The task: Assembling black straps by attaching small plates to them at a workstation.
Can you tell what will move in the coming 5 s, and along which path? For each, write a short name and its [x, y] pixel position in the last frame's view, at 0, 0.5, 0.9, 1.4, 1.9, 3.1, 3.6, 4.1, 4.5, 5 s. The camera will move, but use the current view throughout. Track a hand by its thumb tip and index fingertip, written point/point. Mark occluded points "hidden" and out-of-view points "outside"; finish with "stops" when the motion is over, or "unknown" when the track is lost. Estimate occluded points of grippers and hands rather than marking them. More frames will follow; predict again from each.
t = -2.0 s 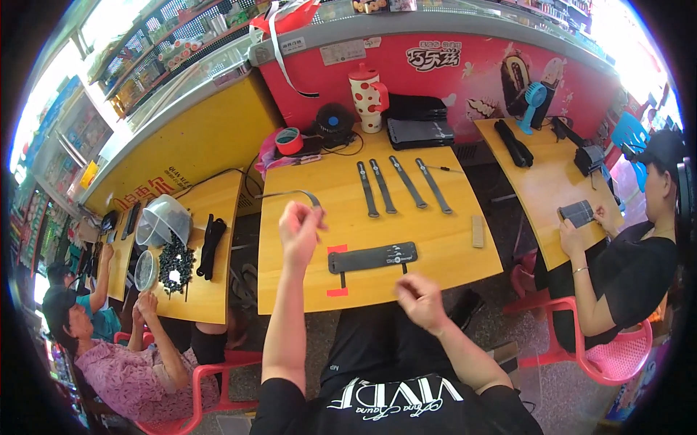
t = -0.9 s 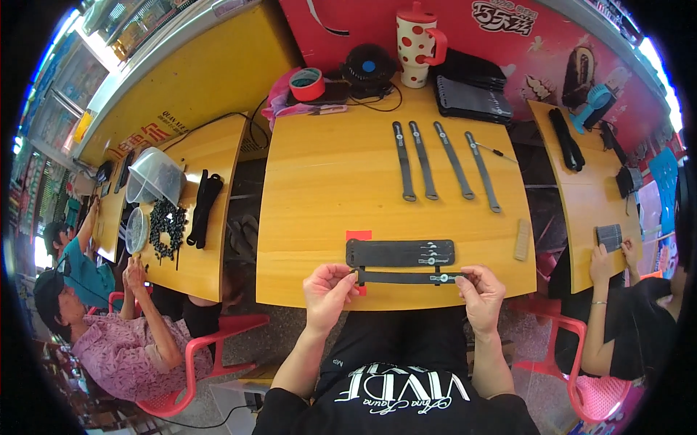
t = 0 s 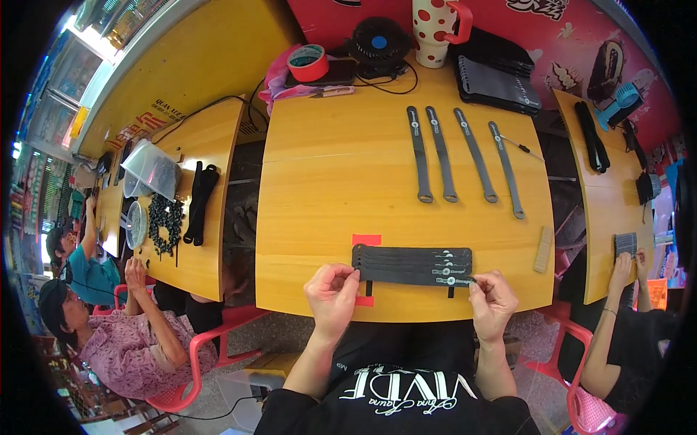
left hand: [354, 272]/[353, 273] [357, 271]/[355, 274] [350, 273]/[347, 275] [350, 273]/[348, 277] [350, 273]/[347, 276] [354, 273]/[352, 276] [356, 271]/[353, 275] [357, 272]/[350, 276] [355, 270]/[349, 271] [367, 293]/[359, 272]
right hand: [473, 286]/[475, 281] [477, 283]/[479, 280] [468, 284]/[475, 282] [468, 280]/[474, 282] [467, 279]/[473, 282] [472, 279]/[479, 281] [473, 279]/[480, 280] [473, 279]/[480, 280] [473, 272]/[480, 276] [467, 267]/[475, 272]

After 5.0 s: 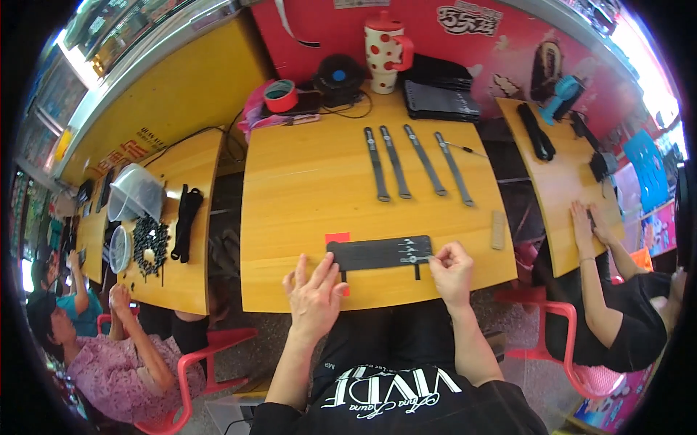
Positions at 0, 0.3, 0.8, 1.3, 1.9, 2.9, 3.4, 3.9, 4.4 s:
black strap with white logo: [376, 164] [376, 164] [376, 164] [376, 164] [408, 266] [390, 267] stops
left hand: [345, 287]/[336, 268] [344, 280]/[336, 266] [369, 303]/[347, 249] [386, 192]/[364, 188] [377, 288]/[370, 289] [333, 275]/[330, 265] [331, 275]/[326, 267] [341, 276]/[336, 274] [336, 275]/[335, 273]
right hand: [433, 257]/[440, 259] [432, 253]/[441, 256] [390, 291]/[401, 258] [438, 272]/[451, 255] [394, 321]/[389, 302] [442, 270]/[439, 266] [437, 272]/[442, 262] [444, 271]/[452, 261] [443, 272]/[450, 263]

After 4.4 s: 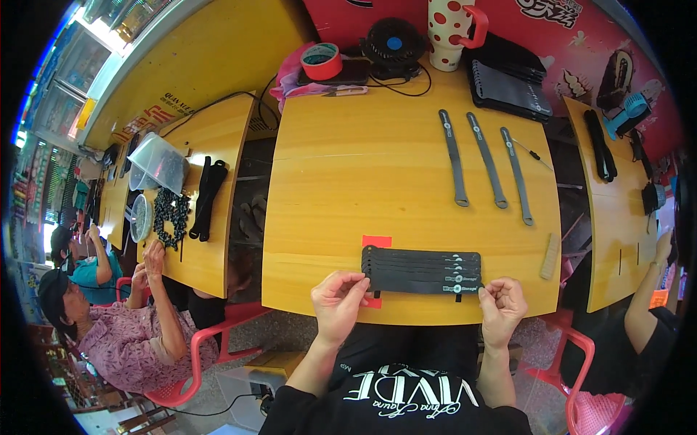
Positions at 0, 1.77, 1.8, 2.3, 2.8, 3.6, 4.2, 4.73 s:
black strap with white logo: [424, 287] [418, 292] [420, 293] [350, 324] [428, 295] [425, 286] stops
left hand: [366, 281]/[365, 279] [363, 277]/[362, 278] [363, 277]/[362, 278] [314, 286]/[314, 283] [365, 275]/[362, 270] [365, 277]/[361, 275] stops
right hand: [482, 291]/[492, 283] [428, 364]/[428, 362] [421, 368]/[421, 364] [345, 400]/[352, 394] [490, 304]/[496, 313] [484, 291]/[489, 295] [479, 287]/[483, 292] [478, 286]/[483, 291]

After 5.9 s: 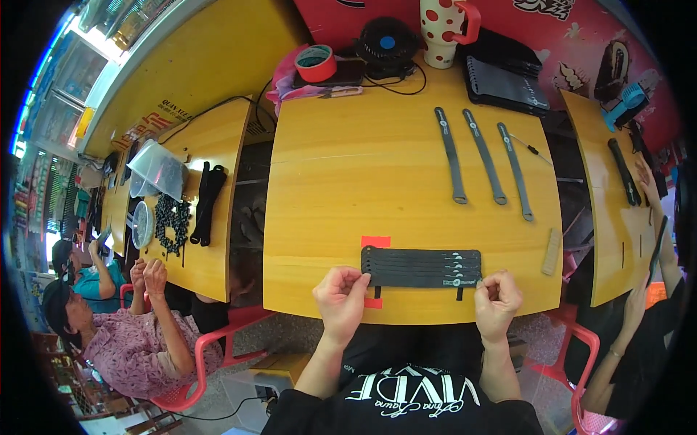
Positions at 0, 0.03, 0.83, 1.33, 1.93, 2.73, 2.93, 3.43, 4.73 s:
black strap with white logo: [451, 156] [451, 156] [451, 156] [451, 156] [451, 156] [451, 156] [451, 156] [440, 177] [434, 301]
left hand: [366, 276]/[360, 277] [365, 276]/[360, 277] [367, 275]/[361, 276] [366, 272]/[362, 274] [391, 301]/[380, 271] [425, 267]/[420, 220] [414, 264]/[410, 215] [396, 256]/[402, 245] [376, 294]/[379, 289]
right hand: [483, 284]/[488, 289] [483, 284]/[487, 289] [484, 284]/[489, 289] [484, 282]/[488, 287] [485, 274]/[486, 276] [476, 228]/[478, 204] [473, 224]/[478, 204] [438, 220]/[438, 214] [488, 295]/[490, 294]

